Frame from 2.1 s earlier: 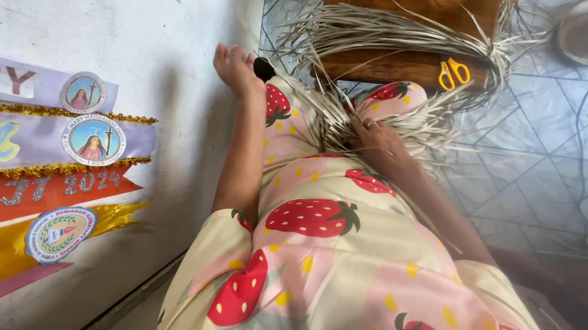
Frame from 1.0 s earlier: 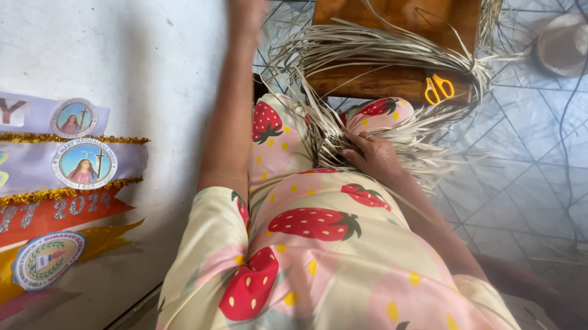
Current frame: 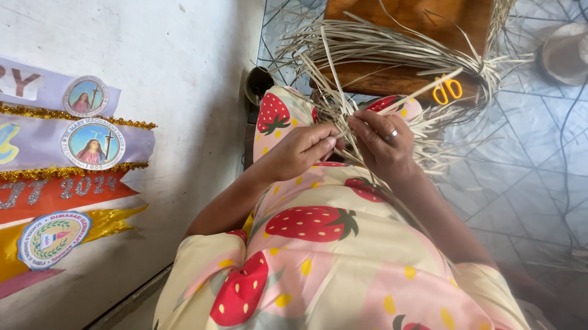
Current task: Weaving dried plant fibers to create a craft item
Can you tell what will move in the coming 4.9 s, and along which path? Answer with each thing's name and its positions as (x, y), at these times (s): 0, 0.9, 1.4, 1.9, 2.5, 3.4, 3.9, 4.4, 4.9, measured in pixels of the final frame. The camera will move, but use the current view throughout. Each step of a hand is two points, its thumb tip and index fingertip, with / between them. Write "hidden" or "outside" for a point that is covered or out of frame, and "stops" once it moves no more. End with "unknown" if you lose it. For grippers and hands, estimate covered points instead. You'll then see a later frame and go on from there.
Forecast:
partly woven dried fiber piece: (347, 133) (347, 133) (347, 133) (347, 133) (347, 133) (347, 133) (341, 115) (351, 119) (367, 88)
single dried fiber strip: (381, 112) (359, 112) (350, 112) (329, 107) (306, 101) (307, 96) hidden hidden hidden
left hand: (332, 142)/(335, 152) (275, 104)/(280, 95) (329, 111)/(326, 108) (246, 88)/(246, 96) (302, 89)/(307, 93) (271, 102)/(272, 116) (354, 109)/(333, 116) (352, 123)/(342, 129) (363, 111)/(363, 110)
right hand: (356, 125)/(348, 122) (536, 95)/(551, 68) (368, 120)/(369, 122) (399, 114)/(396, 111) (349, 124)/(349, 118) (359, 104)/(360, 100) (454, 50)/(474, 50) (426, 19)/(432, 22) (413, 54)/(414, 60)

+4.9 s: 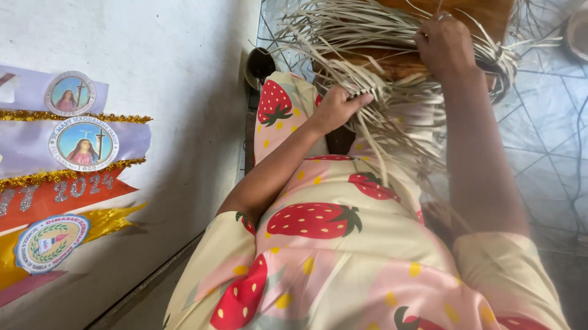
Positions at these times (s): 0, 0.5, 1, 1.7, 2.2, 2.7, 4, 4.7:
partly woven dried fiber piece: (372, 92) (384, 104) (390, 109) (397, 117) (401, 121) (403, 123) (396, 128) (392, 123)
left hand: (368, 100)/(368, 98) (376, 101)/(357, 111) (381, 115)/(384, 112) (396, 111)/(379, 104) (403, 117)/(384, 108) (400, 125)/(390, 114) (389, 135)/(387, 135) (392, 132)/(393, 121)
right hand: (422, 32)/(424, 39) (388, 120)/(403, 122) (369, 148)/(390, 130) (407, 135)/(414, 119) (413, 118)/(416, 114) (410, 136)/(409, 130) (400, 134)/(405, 123) (403, 130)/(407, 118)

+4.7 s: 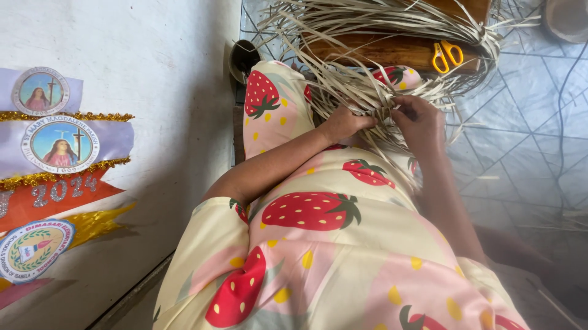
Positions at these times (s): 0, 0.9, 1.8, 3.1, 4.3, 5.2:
partly woven dried fiber piece: (381, 108) (367, 102) (388, 96) (369, 109) stops
left hand: (382, 117)/(382, 106) (383, 126)/(375, 122) (332, 110)/(337, 107) (357, 92)/(362, 92) (374, 83)/(368, 91) (362, 76)/(367, 70)
right hand: (393, 115)/(396, 102) (372, 108)/(374, 103) (340, 135)/(338, 133) (376, 123)/(383, 121) (381, 100)/(384, 93) (383, 101)/(383, 93)

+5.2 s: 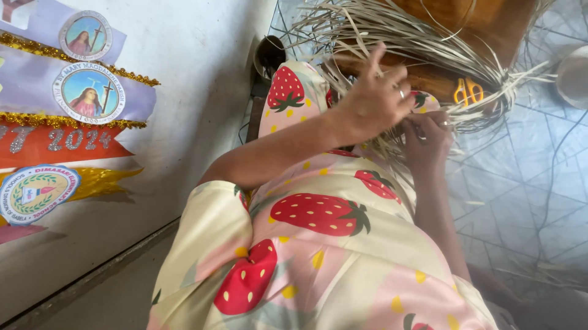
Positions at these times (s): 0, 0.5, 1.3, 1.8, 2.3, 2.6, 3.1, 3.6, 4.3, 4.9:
partly woven dried fiber piece: (395, 133) (392, 126) (397, 131) (392, 131) (401, 133) (393, 136) (382, 137) (389, 142) (391, 151) (385, 143)
left hand: (397, 97)/(403, 92) (382, 77)/(387, 76) (268, 93)/(246, 102) (360, 137)/(357, 124) (399, 132)/(358, 137) (393, 125)/(362, 125) (380, 134)/(377, 127) (384, 141)/(385, 135) (376, 154)/(381, 152) (374, 146)/(375, 146)
right hand: (407, 125)/(409, 119) (408, 125)/(409, 121) (415, 140)/(418, 136) (405, 142)/(411, 137) (412, 144)/(422, 135) (390, 160)/(396, 148) (371, 156)/(373, 147) (384, 154)/(388, 149) (403, 167)/(399, 136) (388, 154)/(397, 123)

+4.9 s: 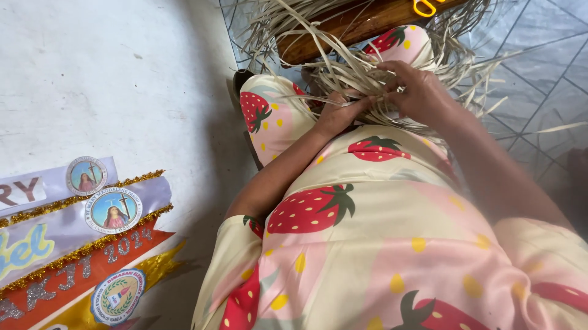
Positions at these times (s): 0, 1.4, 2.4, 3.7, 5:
partly woven dried fiber piece: (377, 93) (371, 91) (362, 94) (381, 76) (378, 80)
left hand: (371, 103)/(375, 101) (363, 106)/(363, 103) (299, 95)/(296, 96) (383, 81)/(358, 97) (371, 87)/(368, 93)
right hand: (391, 99)/(379, 67) (379, 94)/(375, 69) (368, 102)/(372, 80) (380, 86)/(388, 75) (387, 87)/(388, 73)

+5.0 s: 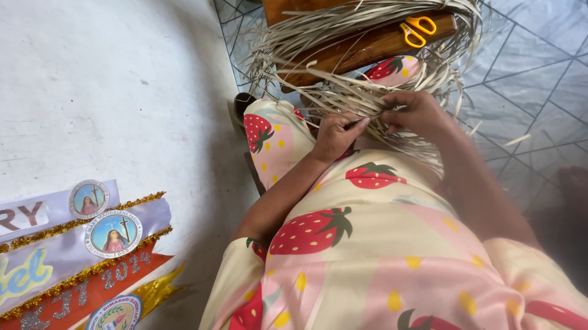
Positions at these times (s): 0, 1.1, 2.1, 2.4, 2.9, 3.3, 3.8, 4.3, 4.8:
partly woven dried fiber piece: (375, 112) (371, 110) (377, 111) (378, 111) (364, 111) (354, 106) (369, 112) (369, 112) (375, 111)
left hand: (369, 120)/(366, 125) (350, 130)/(352, 123) (365, 126)/(365, 122) (364, 122)/(360, 120) (361, 122)/(361, 119) (358, 122)/(359, 121) (359, 119)/(356, 120) (357, 118)/(356, 121) (357, 117)/(356, 115)
right hand: (383, 118)/(384, 104) (382, 118)/(385, 109) (385, 91)/(390, 86) (398, 125)/(397, 116) (368, 120)/(368, 113) (357, 123)/(361, 115) (362, 148)/(365, 137) (376, 125)/(381, 113) (375, 128)/(381, 123)

